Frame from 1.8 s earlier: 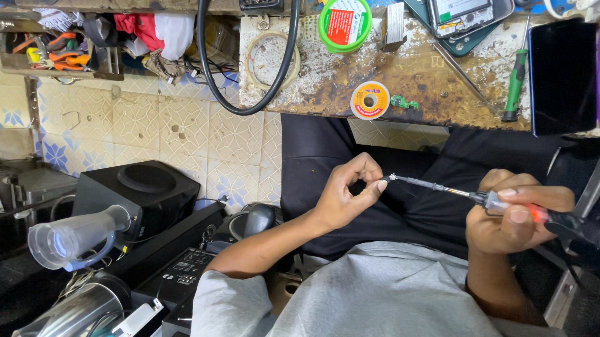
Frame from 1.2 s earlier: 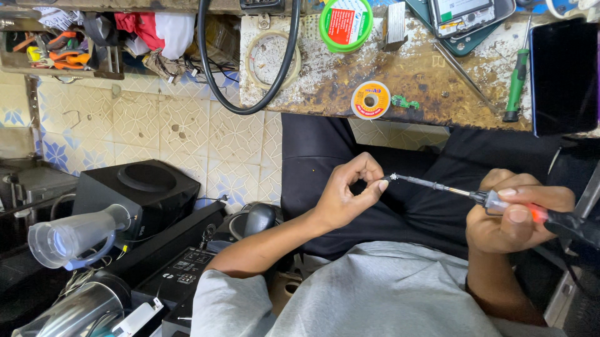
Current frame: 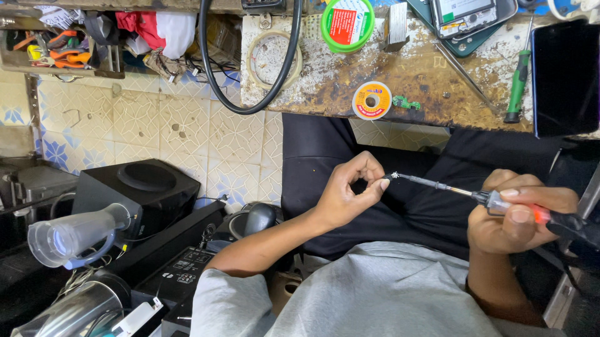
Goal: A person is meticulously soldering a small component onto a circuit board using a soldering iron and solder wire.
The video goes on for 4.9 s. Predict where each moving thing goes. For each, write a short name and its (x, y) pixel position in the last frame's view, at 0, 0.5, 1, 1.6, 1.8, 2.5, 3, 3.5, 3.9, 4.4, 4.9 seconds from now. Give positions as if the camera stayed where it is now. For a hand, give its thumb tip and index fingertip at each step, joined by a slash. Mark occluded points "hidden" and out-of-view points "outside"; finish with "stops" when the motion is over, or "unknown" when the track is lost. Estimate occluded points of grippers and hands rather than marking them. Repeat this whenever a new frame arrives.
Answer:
soldering iron with red light: (517, 208) (518, 208) (517, 208) (512, 209) (516, 208) (514, 207) (515, 189) (482, 129) (460, 102) (446, 102) (459, 95)
small black connector with metal pins: (392, 176) (392, 175) (392, 176) (391, 176) (392, 176) (392, 176) (390, 167) (387, 146) (377, 152) (404, 138) (403, 136)
left hand: (386, 180)/(377, 185) (387, 180)/(376, 185) (386, 181)/(376, 186) (386, 181)/(375, 186) (387, 180)/(376, 186) (386, 181)/(375, 186) (385, 172)/(378, 176) (379, 151)/(383, 157) (373, 157)/(382, 165) (398, 143)/(409, 152) (396, 140)/(406, 149)
right hand: (522, 203)/(522, 199) (523, 203)/(521, 199) (521, 204)/(521, 199) (519, 204)/(518, 200) (520, 206)/(520, 200) (517, 203)/(518, 198) (511, 181)/(491, 192) (454, 140)/(464, 136) (430, 110)/(424, 105) (416, 114)/(416, 108) (415, 108)/(424, 99)

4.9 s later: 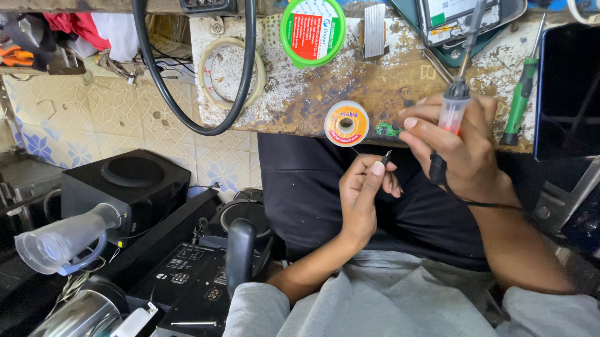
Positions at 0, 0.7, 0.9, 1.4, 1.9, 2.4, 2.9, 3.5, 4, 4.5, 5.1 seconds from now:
soldering iron with red light: (451, 118) (410, 1) (396, 15) (428, 71) (430, 83) (429, 93) (443, 100) (518, 162) (515, 165) stops
small black connector with metal pins: (386, 157) (384, 186) (372, 172) (406, 186) (410, 172) (408, 175) (398, 167) (399, 148) stops
gray laminated metal block: (374, 31) (373, 38) (367, 52) (388, 102) (387, 112) (386, 119) stops
orange-labeled solder wire spool: (347, 124) (347, 124) (340, 118) (336, 111) stops
left hand: (378, 165)/(391, 171) (370, 194)/(380, 189) (360, 182)/(369, 174) (394, 195)/(396, 184) (402, 180)/(398, 171) (399, 183)/(397, 174) (389, 172)/(397, 177) (390, 157)/(405, 164) stops
right hand: (399, 128)/(409, 123) (366, 57)/(369, 16) (356, 66)/(358, 34) (381, 125)/(385, 94) (380, 135)/(388, 105) (380, 141)/(387, 115) (388, 157)/(398, 116) (458, 220)/(475, 167) (463, 226)/(481, 171) (463, 229)/(478, 173) (462, 231)/(478, 174)

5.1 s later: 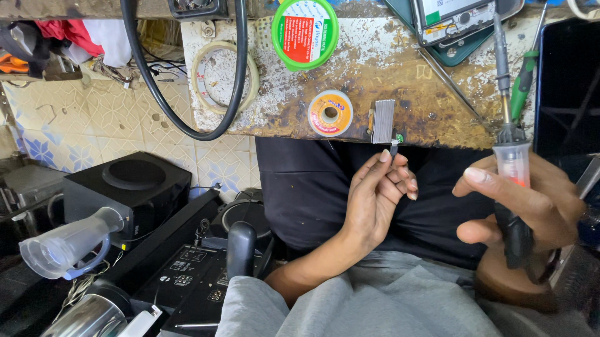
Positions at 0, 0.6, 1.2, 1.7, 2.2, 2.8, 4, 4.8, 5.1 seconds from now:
soldering iron with red light: (513, 166) (456, 151) (470, 157) (484, 164) (482, 161) (482, 161) (474, 220) (474, 227) (469, 226)
left hand: (386, 156)/(399, 162) (385, 156)/(401, 161) (396, 152)/(409, 162) (398, 149)/(405, 178) (399, 150)/(403, 180) (400, 148)/(411, 175) (394, 148)/(399, 178) (399, 155)/(402, 183) (401, 148)/(403, 176)
right hand: (460, 233)/(475, 174) (422, 169)/(424, 162) (427, 174)/(433, 163) (440, 201)/(453, 170) (438, 198)/(452, 169) (440, 199)/(453, 168) (453, 228)/(467, 207) (455, 232)/(469, 209) (448, 230)/(463, 211)

